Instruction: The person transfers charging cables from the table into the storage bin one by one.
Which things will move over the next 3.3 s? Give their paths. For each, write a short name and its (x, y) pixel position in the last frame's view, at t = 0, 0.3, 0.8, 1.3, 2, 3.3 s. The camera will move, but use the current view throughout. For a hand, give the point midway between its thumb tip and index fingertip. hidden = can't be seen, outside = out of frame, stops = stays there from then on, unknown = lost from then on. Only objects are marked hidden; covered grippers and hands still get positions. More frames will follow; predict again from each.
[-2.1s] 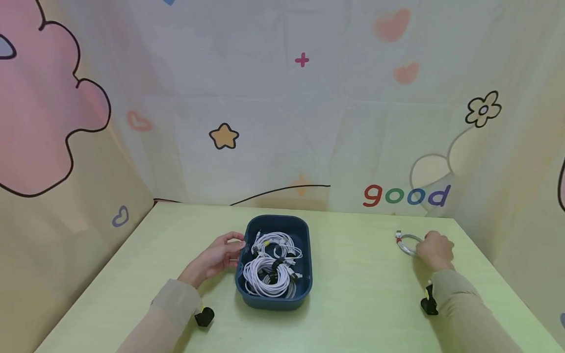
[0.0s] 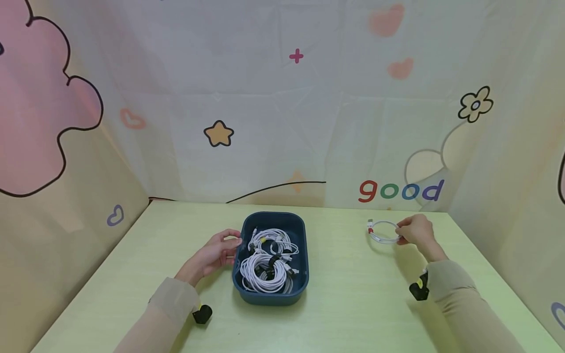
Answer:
coiled white charging cable with red tie: (383, 232) (376, 231) (364, 226) (354, 224) (335, 220) (291, 224)
right hand: (392, 226) (385, 224) (373, 220) (363, 217) (344, 213) (305, 215)

